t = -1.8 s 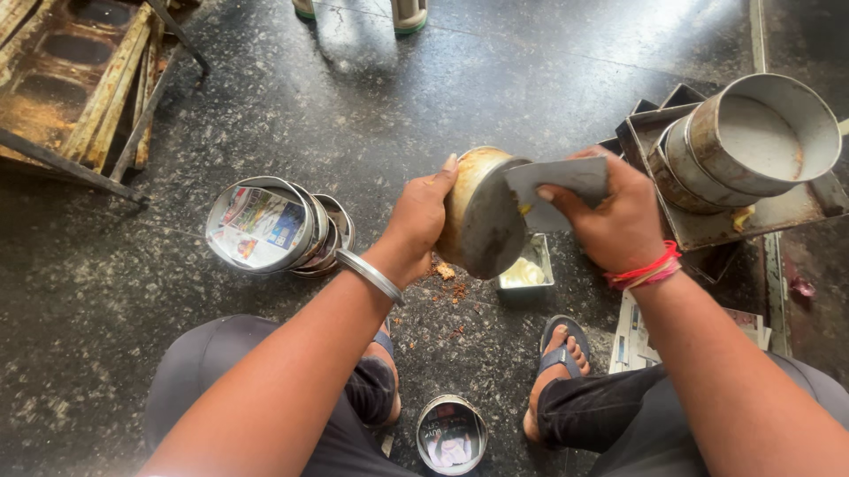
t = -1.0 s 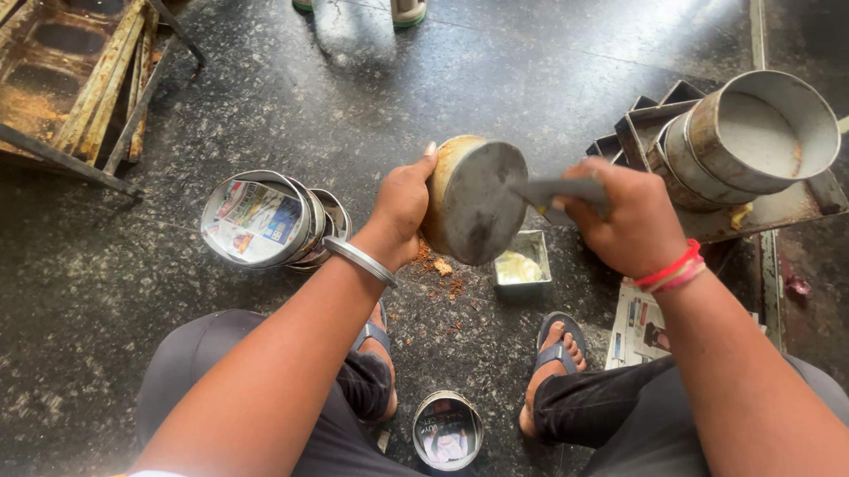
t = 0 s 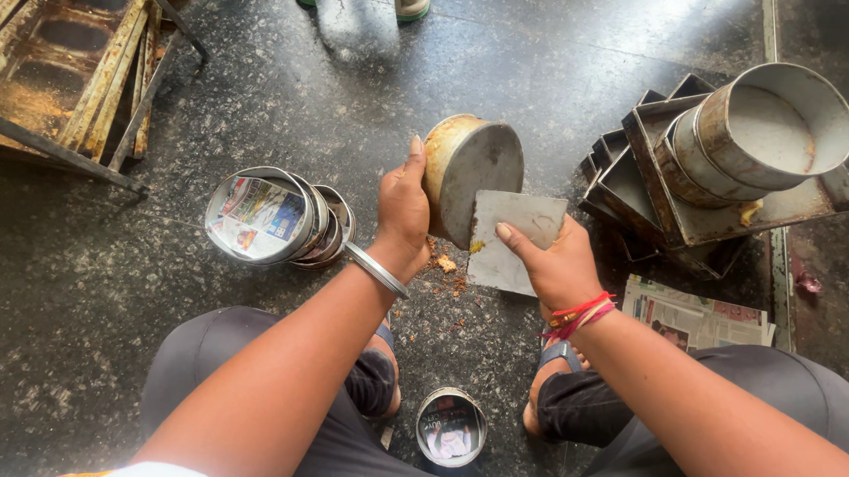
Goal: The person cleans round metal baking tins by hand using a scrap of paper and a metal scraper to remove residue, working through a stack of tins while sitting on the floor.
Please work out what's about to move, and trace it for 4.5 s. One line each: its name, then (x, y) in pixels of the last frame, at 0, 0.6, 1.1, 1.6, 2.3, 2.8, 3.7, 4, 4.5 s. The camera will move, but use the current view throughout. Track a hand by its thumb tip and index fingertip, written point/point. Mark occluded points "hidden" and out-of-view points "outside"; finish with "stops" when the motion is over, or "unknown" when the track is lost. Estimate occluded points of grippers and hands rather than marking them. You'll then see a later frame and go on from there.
small round stained metal baking tin: (471, 176) (469, 166) (486, 183) (488, 190) (488, 210) (486, 222) (476, 234) (478, 249) (479, 263)
flat square metal scraper: (516, 241) (567, 190) (522, 227) (579, 191) (606, 193) (599, 202) (570, 217) (550, 222) (525, 247)
left hand: (413, 142)/(450, 160) (402, 127)/(444, 143) (440, 164)/(478, 173) (440, 148)/(477, 166) (421, 127)/(459, 202) (447, 142)/(443, 206) (477, 158)/(449, 218) (493, 176)/(458, 232) (494, 195)/(466, 240)
right hand: (502, 230)/(512, 209) (554, 177)/(565, 160) (523, 206)/(521, 197) (563, 178)/(576, 164) (599, 175)/(599, 160) (588, 190)/(590, 176) (556, 212)/(561, 198) (538, 219)/(545, 200) (517, 244)/(514, 232)

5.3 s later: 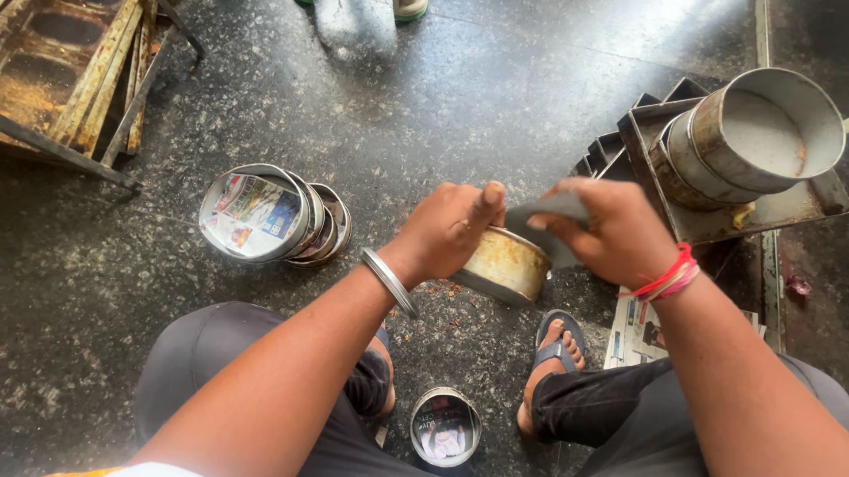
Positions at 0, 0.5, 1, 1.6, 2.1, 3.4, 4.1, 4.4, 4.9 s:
small round stained metal baking tin: (501, 262) (467, 248) (480, 246) (481, 228) (479, 225) (431, 224) (436, 224) (441, 226) (445, 224)
flat square metal scraper: (549, 225) (569, 230) (546, 240) (548, 234) (548, 226) (517, 218) (519, 245) (519, 247) (518, 252)
left hand: (495, 190)/(484, 236) (479, 176)/(475, 224) (478, 185)/(491, 205) (485, 182)/(500, 210) (489, 184)/(500, 215) (411, 152)/(464, 223) (438, 183)/(476, 214) (443, 186)/(470, 211) (456, 190)/(466, 208)
right hand: (545, 222)/(542, 207) (565, 191)/(561, 197) (544, 203)/(542, 204) (548, 194)/(548, 193) (550, 195)/(548, 190) (529, 190)/(526, 197) (523, 216)/(525, 204) (522, 216)/(521, 208) (518, 222)/(517, 209)

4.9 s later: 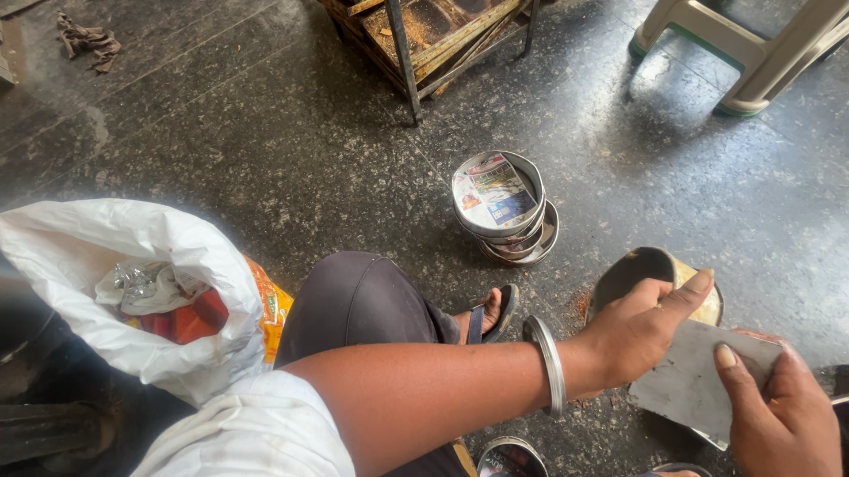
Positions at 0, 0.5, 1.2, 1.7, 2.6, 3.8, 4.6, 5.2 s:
small round stained metal baking tin: (655, 299) (654, 301) (650, 301) (646, 301) (618, 280) (635, 287) (624, 319) (634, 282)
flat square metal scraper: (702, 382) (699, 378) (695, 379) (689, 382) (744, 340) (690, 352) outside outside
left hand: (703, 276)/(680, 302) (700, 276)/(680, 305) (693, 272)/(679, 306) (690, 267)/(692, 319) (625, 197)/(645, 239) (603, 254)/(619, 271) (593, 335)/(608, 316) (630, 227)/(620, 242)
right hand: (726, 353)/(731, 342) (721, 354)/(722, 341) (719, 351)/(719, 343) (716, 359)/(720, 345) (802, 327)/(788, 318) (744, 340)/(715, 320) outside outside

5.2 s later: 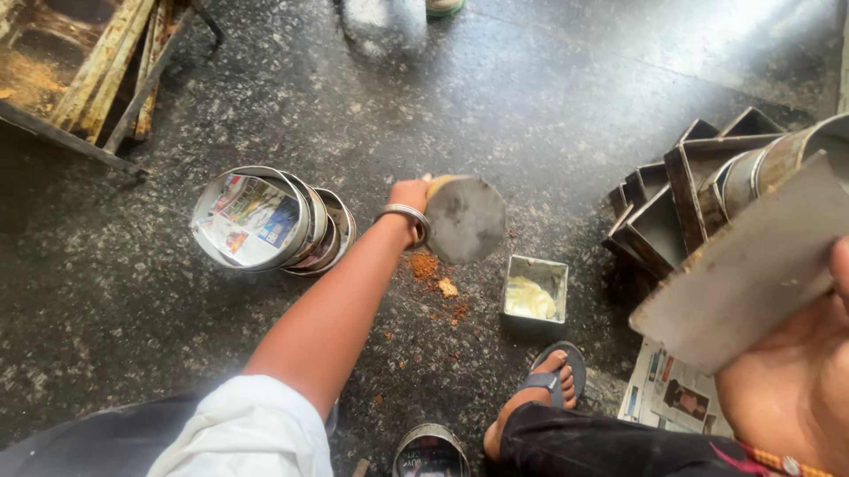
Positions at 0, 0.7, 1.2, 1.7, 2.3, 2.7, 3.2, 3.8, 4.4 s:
small round stained metal baking tin: (463, 219) (409, 224) (417, 161) (454, 296) (409, 415) (405, 427) (389, 458) (382, 470) outside
flat square metal scraper: (749, 272) (661, 279) (512, 319) (516, 379) (534, 369) (543, 386) (516, 407) (519, 408) (542, 381)
left hand: (430, 171)/(431, 187) (399, 200)/(398, 207) (386, 205)/(383, 186) (380, 327)/(388, 303) (380, 383)/(421, 326) (391, 407)/(423, 357) (405, 424)/(424, 389) (410, 419)/(431, 382) (414, 446)/(451, 395)
right hand: (833, 247)/(774, 211) (718, 241)/(710, 229) (522, 269)/(520, 284) (518, 325)/(504, 298) (568, 335)/(554, 316) (563, 330)/(552, 318) (513, 359)/(519, 337) (507, 358)/(505, 347) (527, 342)/(531, 315)

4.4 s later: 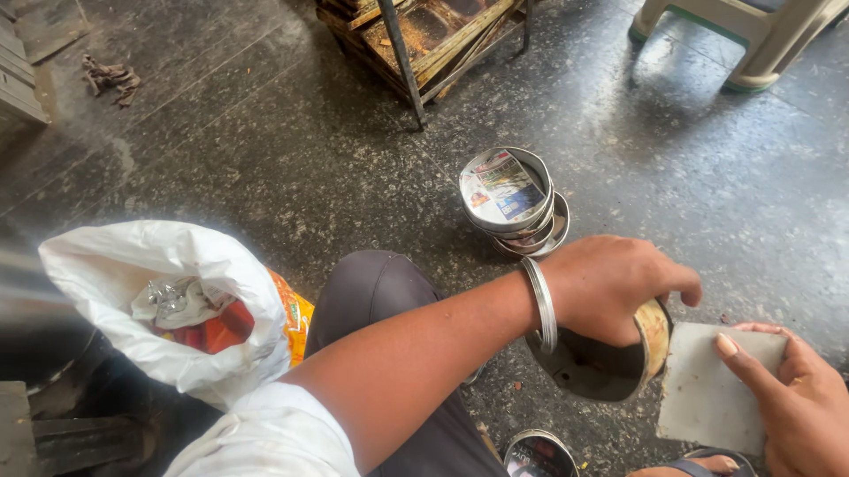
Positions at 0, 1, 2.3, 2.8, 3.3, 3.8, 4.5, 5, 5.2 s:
small round stained metal baking tin: (608, 347) (614, 340) (617, 343) (609, 340) (614, 344) (617, 345) (624, 353) (607, 355) (618, 348)
flat square metal scraper: (718, 386) (722, 379) (718, 384) (724, 384) (734, 381) (740, 381) (741, 384) (727, 386) (802, 377)
left hand: (638, 324)/(690, 302) (638, 315)/(688, 300) (647, 328)/(684, 301) (639, 317)/(694, 301) (640, 315)/(696, 303) (652, 325)/(738, 288) (649, 320)/(748, 273) (638, 314)/(734, 295) (643, 315)/(726, 296)
right hand: (725, 343)/(732, 332) (733, 339)/(741, 331) (734, 340)/(727, 330) (742, 338)/(734, 331) (757, 337)/(752, 328) (768, 336)/(759, 327) (771, 332)/(762, 321) (752, 335)/(745, 331) (827, 323)/(828, 319)

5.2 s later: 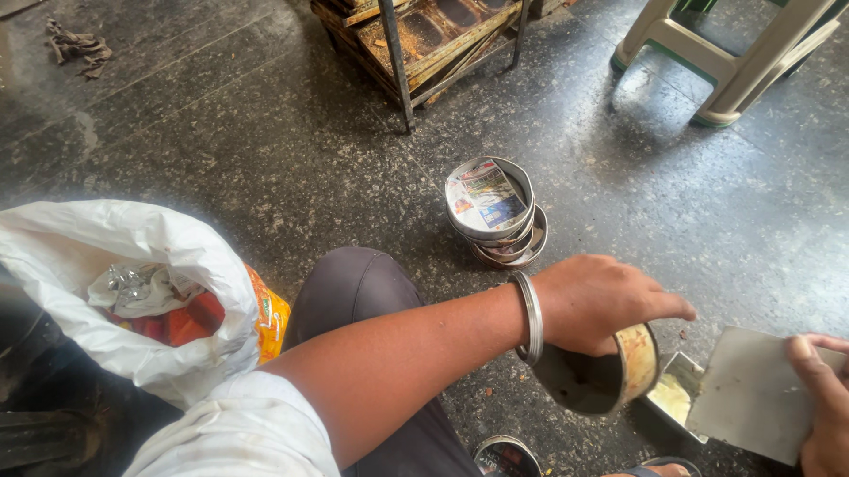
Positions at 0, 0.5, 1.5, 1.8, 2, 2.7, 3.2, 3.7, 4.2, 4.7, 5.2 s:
small round stained metal baking tin: (597, 360) (596, 373) (585, 365) (581, 356) (614, 339) (608, 350) (607, 346) (585, 343) (597, 342) (600, 355) (605, 353)
flat square metal scraper: (760, 394) (764, 398) (701, 404) (696, 382) (712, 379) (787, 377) (731, 377) (693, 380) (693, 373) (683, 376) (693, 376)
left hand: (622, 330)/(700, 315) (620, 339)/(697, 321) (623, 336)/(686, 314) (603, 330)/(664, 303) (619, 325)/(666, 284) (621, 333)/(650, 299) (616, 331)/(646, 300) (620, 322)/(637, 297) (625, 328)/(640, 306) (624, 337)/(651, 319) (620, 325)/(665, 308)
right hand: (785, 343)/(785, 340) (784, 342)/(790, 338) (713, 365)/(733, 319) (727, 356)/(712, 340) (748, 348)/(724, 341) (812, 347)/(801, 340) (763, 354)/(764, 348) (683, 365)/(727, 338) (675, 362)/(724, 334) (670, 357)/(714, 332) (681, 358)/(727, 332)

